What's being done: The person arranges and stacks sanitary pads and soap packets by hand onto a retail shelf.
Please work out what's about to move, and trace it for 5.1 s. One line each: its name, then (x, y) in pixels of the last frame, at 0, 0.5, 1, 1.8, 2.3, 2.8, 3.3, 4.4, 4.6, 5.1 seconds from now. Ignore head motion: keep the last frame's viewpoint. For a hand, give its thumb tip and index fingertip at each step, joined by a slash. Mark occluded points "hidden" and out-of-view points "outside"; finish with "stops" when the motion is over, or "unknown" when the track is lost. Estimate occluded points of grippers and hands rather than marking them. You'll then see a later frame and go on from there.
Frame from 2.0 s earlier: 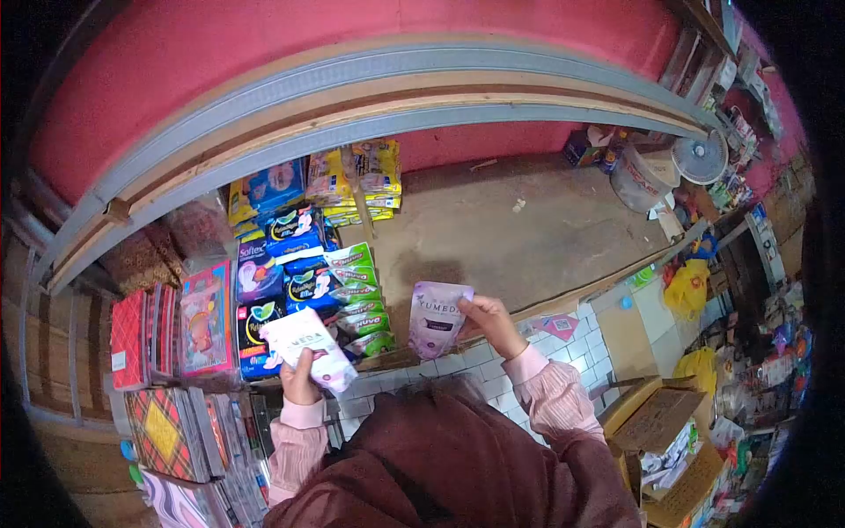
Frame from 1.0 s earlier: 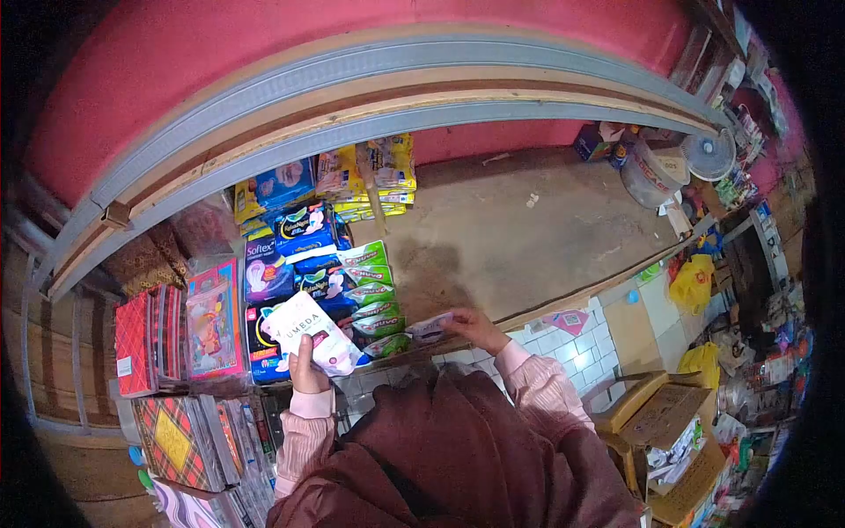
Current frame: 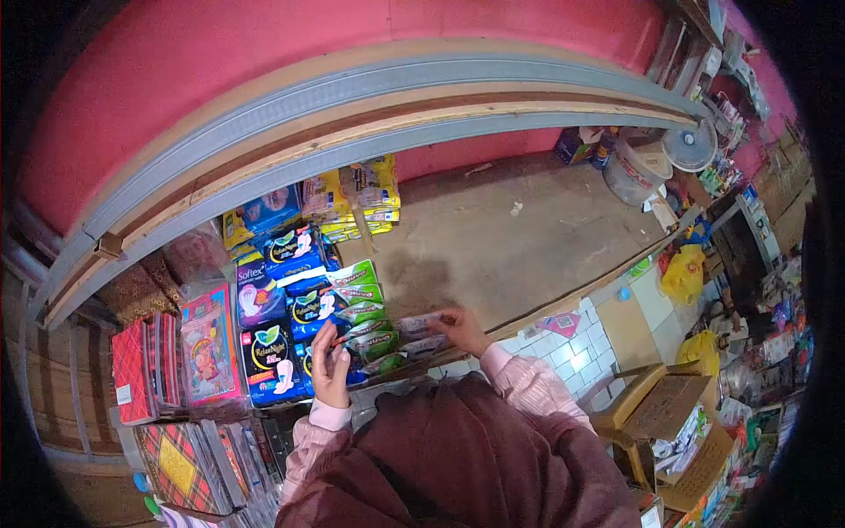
lilac Yumeda soap pouch: hidden hidden hidden hidden hidden (704, 457) (693, 455) (707, 426) (705, 425) (699, 414)
lilac Yumeda soap pouch: hidden hidden hidden hidden hidden hidden hidden (683, 456) (680, 455) (719, 450)
left hand: (346, 352)/(333, 327) (370, 348)/(367, 324) (514, 395)/(521, 375) (665, 470)/(672, 468) (693, 424)/(696, 425) (714, 421)/(715, 422) (716, 431)/(714, 431) (712, 428)/(708, 425) (710, 425)/(705, 423) (702, 416)/(697, 413)
right hand: (428, 323)/(426, 324) (435, 327)/(428, 318) (558, 392)/(557, 379) (650, 484)/(649, 477) (684, 448)/(683, 444) (703, 468)/(702, 467) (687, 464)/(689, 465) (677, 463)/(687, 455) (677, 463)/(683, 456) (722, 457)/(723, 450)

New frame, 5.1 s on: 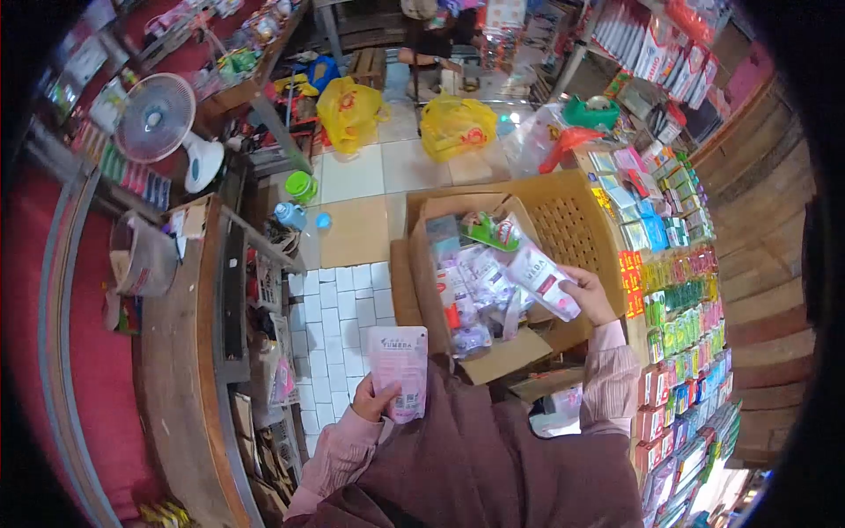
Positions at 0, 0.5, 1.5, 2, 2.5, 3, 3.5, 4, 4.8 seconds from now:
lilac Yumeda soap pouch: (399, 372) (278, 523) outside outside outside outside outside outside outside
lilac Yumeda soap pouch: (544, 280) (244, 492) outside outside outside stops
left hand: (395, 386)/(397, 373) outside/(273, 514) outside outside outside outside outside outside outside
right hand: (559, 286)/(553, 271) (260, 504)/(254, 495) outside outside outside outside outside outside outside

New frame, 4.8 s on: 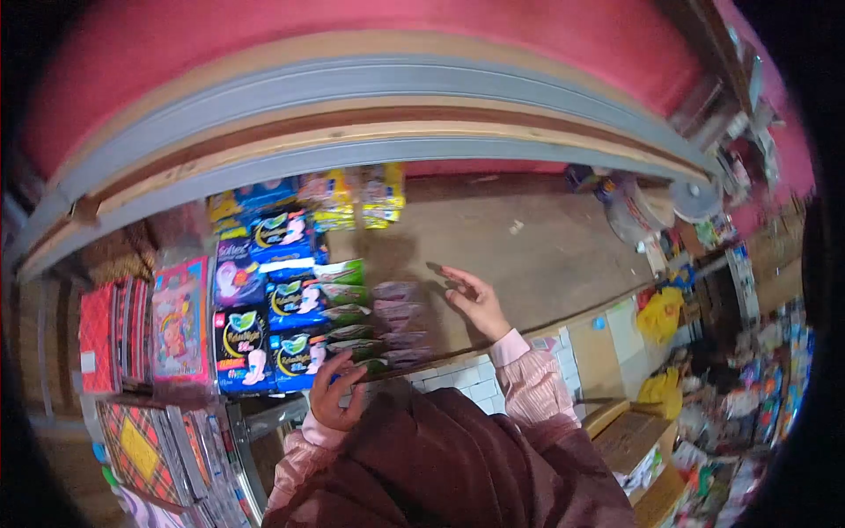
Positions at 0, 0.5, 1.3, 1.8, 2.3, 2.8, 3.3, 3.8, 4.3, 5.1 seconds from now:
lilac Yumeda soap pouch: hidden hidden hidden hidden (631, 491) (675, 476) (663, 460) (662, 461) (658, 456) (534, 456)
lilac Yumeda soap pouch: hidden hidden hidden hidden hidden hidden (633, 474) (640, 483) (681, 463) (566, 466)
left hand: (359, 386)/(362, 370) (567, 447)/(582, 440) (649, 482)/(653, 485) (661, 467)/(664, 469) (670, 472)/(673, 472) (666, 478)/(660, 475) (663, 465)/(658, 462) (663, 467)/(657, 462) (658, 463)/(652, 459) (542, 478)/(538, 461)
right hand: (449, 295)/(446, 269) (608, 444)/(612, 433) (631, 507)/(633, 503) (644, 498)/(646, 497) (636, 493)/(636, 489) (687, 479)/(687, 475) (627, 478)/(629, 484) (635, 489)/(636, 491) (678, 479)/(678, 473) (577, 478)/(566, 466)

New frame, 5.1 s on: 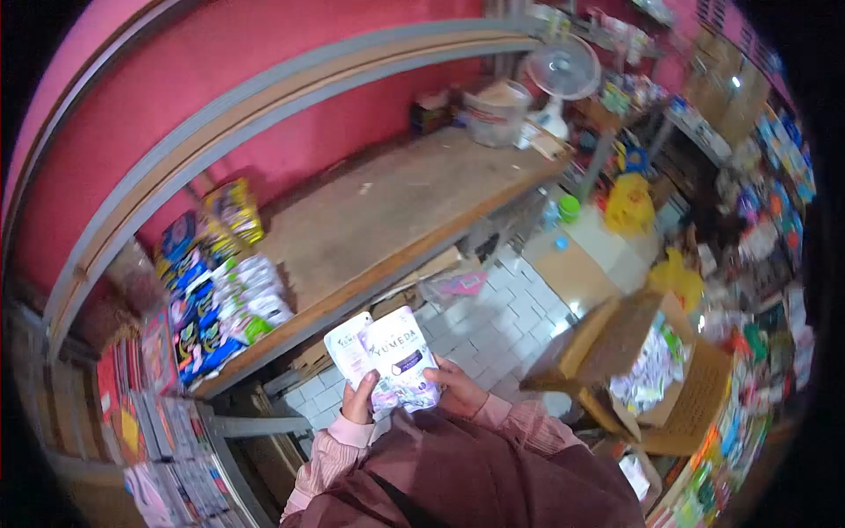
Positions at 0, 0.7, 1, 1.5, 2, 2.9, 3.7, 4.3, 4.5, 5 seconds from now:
lilac Yumeda soap pouch: (350, 348) (313, 334) (288, 334) (197, 343) (182, 340) (177, 323) (175, 284) (215, 262) (215, 266) (207, 265)
lilac Yumeda soap pouch: (403, 358) (345, 322) (328, 308) (293, 240) (274, 261) (265, 258) stops
left hand: (371, 374)/(373, 359) (338, 337)/(327, 326) (301, 334)/(299, 329) (201, 345)/(201, 341) (171, 348)/(186, 336) (170, 328)/(188, 317) (187, 296)/(189, 288) (181, 349)/(177, 341) (180, 347)/(177, 340) (186, 340)/(185, 332)
right hand: (425, 372)/(411, 361) (350, 323)/(341, 310) (323, 299)/(318, 296) (282, 236)/(284, 230) (266, 260)/(265, 255) (258, 257)/(256, 251) (180, 269)/(180, 263) (225, 261)/(225, 257) (226, 262)/(223, 258) (219, 259)/(214, 251)

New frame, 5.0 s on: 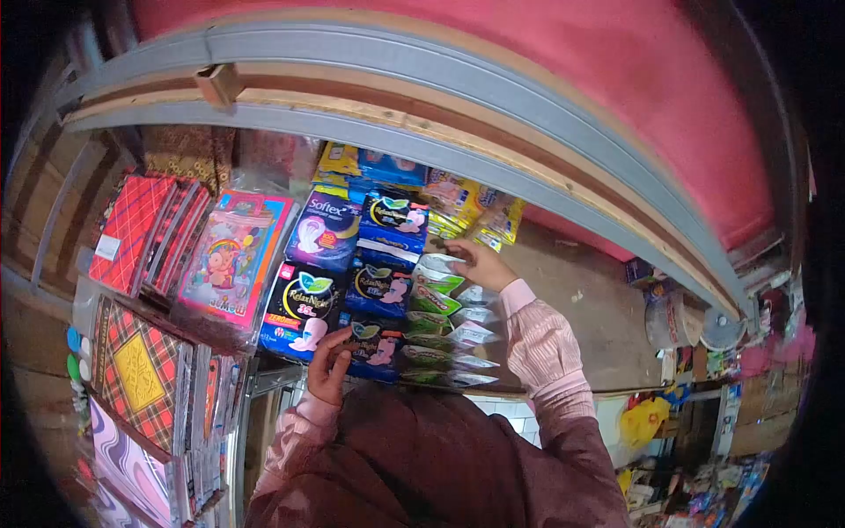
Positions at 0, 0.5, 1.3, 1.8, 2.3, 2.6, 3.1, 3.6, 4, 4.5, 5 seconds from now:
lilac Yumeda soap pouch: hidden hidden hidden hidden hidden outside outside outside outside (596, 518) (542, 492)
lilac Yumeda soap pouch: hidden hidden hidden hidden hidden hidden hidden outside outside outside (617, 468)
left hand: (348, 353)/(348, 335) (452, 393)/(460, 387) outside outside outside outside outside outside outside (595, 525)/(594, 520) (545, 501)/(546, 490)
right hand: (452, 266)/(448, 244) (575, 378)/(576, 364) outside outside outside outside outside outside outside outside (628, 467)/(631, 465)

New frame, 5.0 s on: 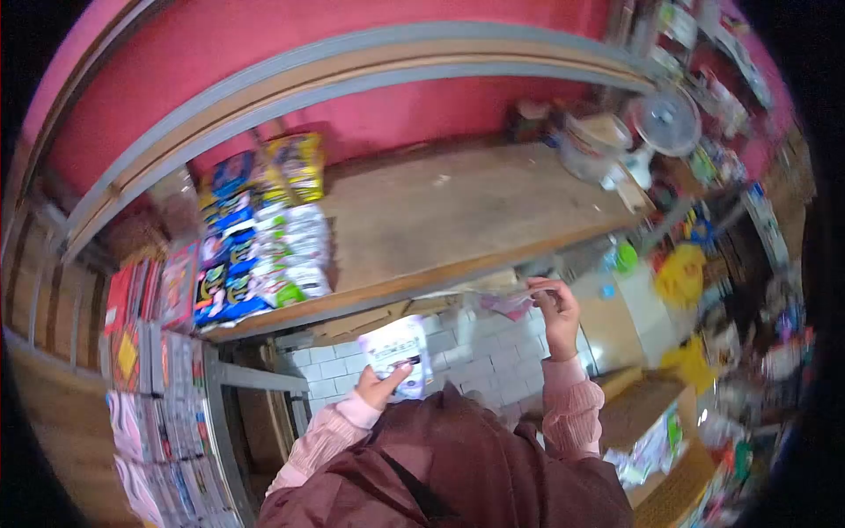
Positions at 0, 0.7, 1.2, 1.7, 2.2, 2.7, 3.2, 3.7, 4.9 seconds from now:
lilac Yumeda soap pouch: (397, 356) (283, 311) (224, 309) (239, 265) (242, 188) (262, 188) (262, 205) (261, 205) (238, 196)
lilac Yumeda soap pouch: (508, 300) (350, 192) (308, 209) stops
left hand: (409, 368)/(410, 356) (294, 312)/(292, 305) (234, 308)/(234, 304) (239, 276)/(243, 270) (208, 297)/(204, 284) (200, 317)/(194, 305) (201, 312)/(198, 302) stops
right hand: (537, 293)/(537, 288) (357, 176)/(358, 175) (319, 206)/(319, 204) (239, 226)/(225, 210) (249, 180)/(251, 176) (262, 178)/(269, 174) (263, 203)/(262, 196) (263, 191)/(270, 188) (248, 180)/(243, 177)

